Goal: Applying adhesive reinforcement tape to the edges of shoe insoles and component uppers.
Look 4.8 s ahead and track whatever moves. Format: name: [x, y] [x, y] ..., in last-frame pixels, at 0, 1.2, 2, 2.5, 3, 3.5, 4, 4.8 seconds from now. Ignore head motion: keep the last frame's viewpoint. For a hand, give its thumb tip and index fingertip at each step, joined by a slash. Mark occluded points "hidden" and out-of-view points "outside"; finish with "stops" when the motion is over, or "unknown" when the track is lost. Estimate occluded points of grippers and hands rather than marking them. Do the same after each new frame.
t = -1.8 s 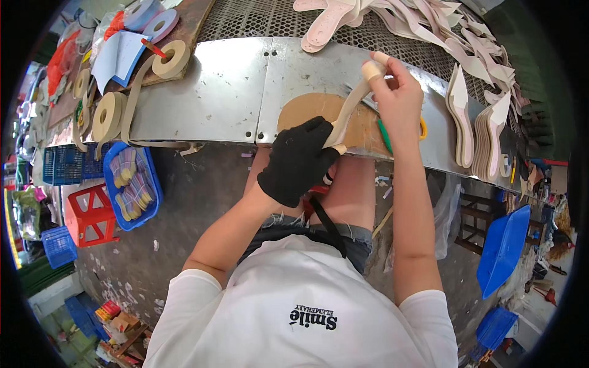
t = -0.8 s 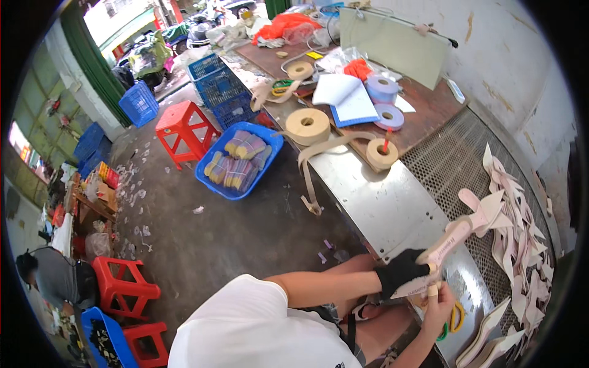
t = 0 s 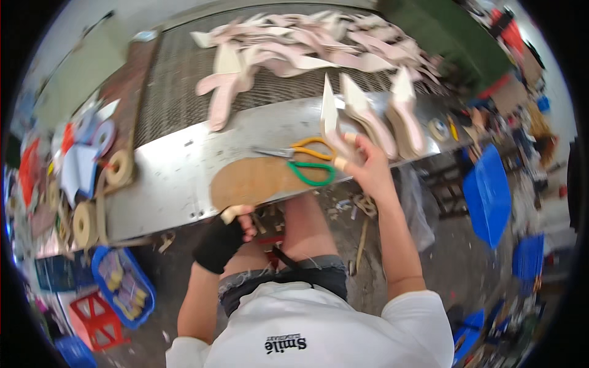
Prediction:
pink and cream pointed insole: [333, 127] [380, 120] hidden hidden hidden hidden hidden hidden
long strip of beige tape: [100, 207] [100, 207] [143, 258] [193, 223] [229, 230] [226, 213] [234, 213] [215, 204]
left hand: [239, 214]/[249, 210] [197, 217]/[200, 210] [133, 217]/[133, 198] [265, 269]/[268, 252] [229, 218]/[238, 214] [286, 271]/[285, 257] [275, 226]/[276, 223] [234, 199]/[241, 197]
right hand: [344, 158]/[352, 136] [431, 122]/[436, 113] [186, 241]/[174, 219] [208, 207]/[206, 206] [336, 243]/[325, 232] [248, 215]/[250, 214] [336, 214]/[325, 197] [254, 209]/[256, 201]

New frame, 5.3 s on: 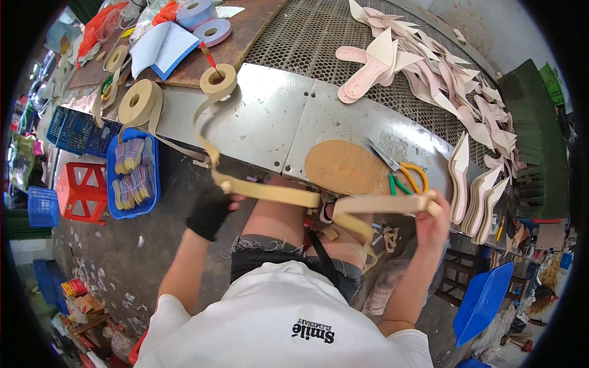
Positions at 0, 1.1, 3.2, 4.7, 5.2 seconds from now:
pink and cream pointed insole: hidden hidden hidden [372, 50] [355, 115]
pink and cream pointed insole: hidden hidden hidden [364, 58] [339, 82]
scissors with green and yellow handles: [398, 169] [393, 196] [414, 177] stops
long strip of beige tape: [308, 199] [318, 202] [274, 307] [320, 233] [317, 236]
left hand: [228, 185]/[233, 185] [313, 206]/[318, 206] [147, 278]/[147, 251] [361, 87]/[349, 60] [333, 121]/[321, 100]
right hand: [430, 202]/[423, 192] [397, 216]/[400, 202] [533, 256]/[532, 254] [414, 143]/[411, 134] [368, 118]/[359, 129]

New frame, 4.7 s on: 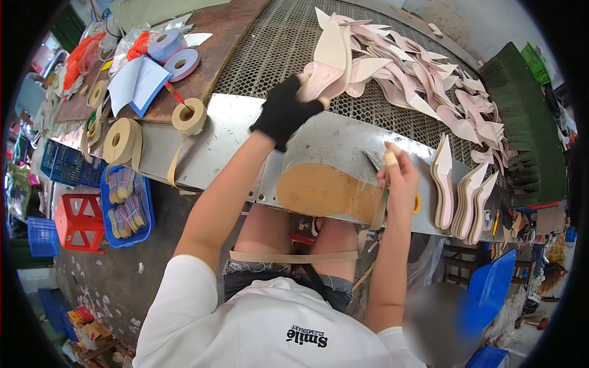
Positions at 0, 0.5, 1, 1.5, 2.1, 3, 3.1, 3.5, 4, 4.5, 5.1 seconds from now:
pink and cream pointed insole: [333, 66] [321, 138] [342, 163] [315, 174] [329, 188] [324, 190] [328, 187] [332, 192] [332, 192] [328, 188] [329, 188]
pink and cream pointed insole: [322, 78] [299, 108] [263, 102] [258, 125] stops
left hand: [325, 107]/[311, 80] [298, 148]/[286, 127] [279, 139]/[265, 109] [286, 149]/[291, 138] [312, 178]/[309, 165] [307, 180]/[313, 167] [307, 177]/[315, 166] [333, 184]/[332, 170] [330, 176]/[330, 170] [308, 175]/[320, 168] [319, 173]/[332, 161]
right hand: [387, 157]/[383, 147] [335, 139]/[328, 151] [357, 160]/[359, 168] [367, 204]/[363, 193] [369, 194]/[370, 185] [330, 174]/[331, 165] [332, 174]/[332, 168] [338, 174]/[335, 172] [337, 175]/[335, 175] [339, 176]/[339, 173] [349, 193]/[352, 184]

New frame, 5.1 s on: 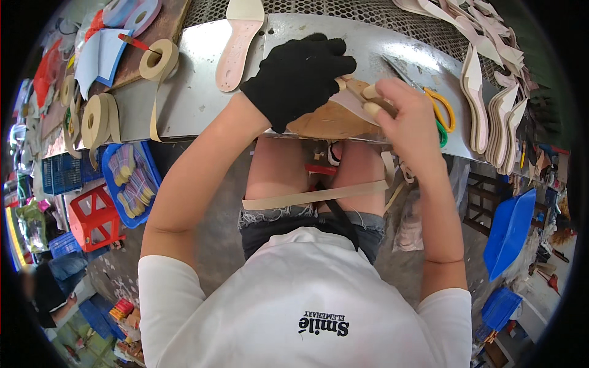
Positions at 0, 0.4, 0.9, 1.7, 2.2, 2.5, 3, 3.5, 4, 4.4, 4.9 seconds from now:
pink and cream pointed insole: [348, 99] [370, 114] [355, 158] [337, 129] [340, 120] [312, 120] [317, 137] [297, 127] [293, 117] [303, 119] [337, 122]
scissors with green and yellow handles: [423, 94] [423, 94] [423, 94] [423, 94] [423, 94] [423, 94] [423, 94] [416, 113] [365, 186] [396, 119] [396, 119]
long strip of beige tape: [322, 195] [340, 191] [349, 198] [364, 116] [358, 104] [361, 127] [369, 151] [333, 102] [319, 92] [302, 196] [301, 202]
left hand: [331, 82]/[347, 63] [360, 105]/[364, 92] [347, 170]/[335, 153] [339, 91]/[342, 74] [351, 79]/[346, 66] [329, 104]/[338, 97] [312, 104]/[326, 110] [272, 97]/[295, 96] [278, 95]/[298, 87] [324, 116]/[321, 104] [326, 96]/[324, 86]
right hand: [376, 104]/[378, 93] [399, 119]/[397, 106] [417, 128]/[420, 133] [365, 146]/[371, 139] [350, 133]/[357, 127] [367, 131]/[361, 111] [385, 135]/[378, 124] [411, 149]/[416, 128] [351, 183]/[364, 171] [378, 121]/[385, 124] [355, 129]/[371, 138]

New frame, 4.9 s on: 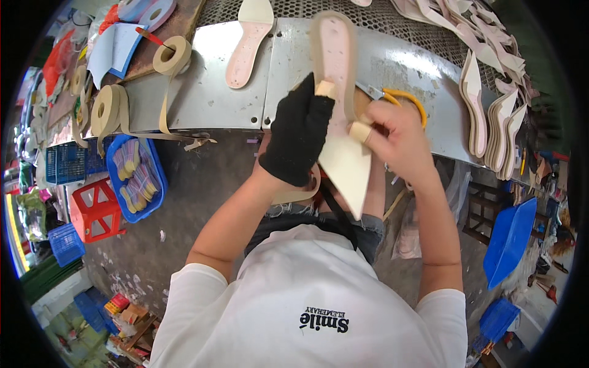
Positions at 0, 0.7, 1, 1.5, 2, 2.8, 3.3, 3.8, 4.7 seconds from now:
pink and cream pointed insole: [341, 120] [358, 133] [361, 137] [360, 107] [360, 112] [366, 106] [338, 129] [483, 109] hidden
long strip of beige tape: [304, 193] [306, 196] [303, 198] [299, 194] [304, 195] [302, 195] [337, 173] [357, 166] [347, 156]
left hand: [331, 94]/[329, 87] [357, 123]/[355, 116] [360, 127]/[360, 125] [354, 112]/[351, 81] [341, 136]/[344, 105] [343, 149]/[344, 131] [335, 106]/[354, 109] [343, 126]/[362, 96] [307, 86]/[304, 75]
right hand: [356, 127]/[372, 136] [369, 58]/[370, 64] [368, 63]/[365, 57] [383, 55]/[384, 64] [398, 57]/[390, 63] [384, 42]/[389, 39] [411, 94]/[412, 74] [452, 120]/[463, 106] [533, 168]/[533, 156]

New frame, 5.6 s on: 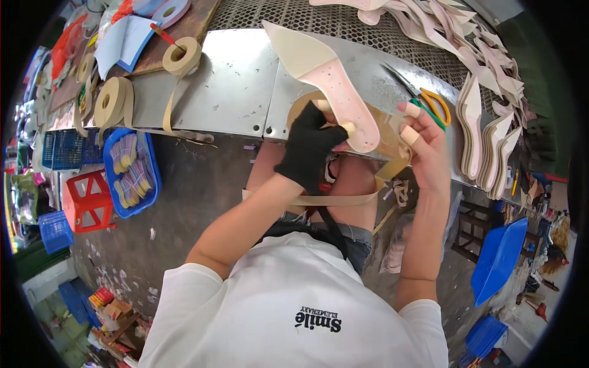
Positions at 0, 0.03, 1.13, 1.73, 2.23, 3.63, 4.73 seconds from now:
pink and cream pointed insole: [328, 85] [326, 85] [338, 107] [349, 114] [347, 115] [322, 146] [345, 127]
long strip of beige tape: [342, 200] [341, 200] [314, 193] [325, 191] [322, 192] [388, 222] [300, 187]
left hand: [347, 129]/[339, 113] [350, 132]/[340, 116] [325, 108]/[326, 90] [327, 101]/[338, 89] [337, 100]/[351, 87] [340, 134]/[344, 141] [353, 86]/[354, 82]
right hand: [402, 125]/[397, 114] [401, 126]/[397, 112] [350, 99]/[348, 89] [355, 103]/[353, 95] [368, 121]/[372, 113] [419, 166]/[412, 163] [355, 138]/[356, 135]

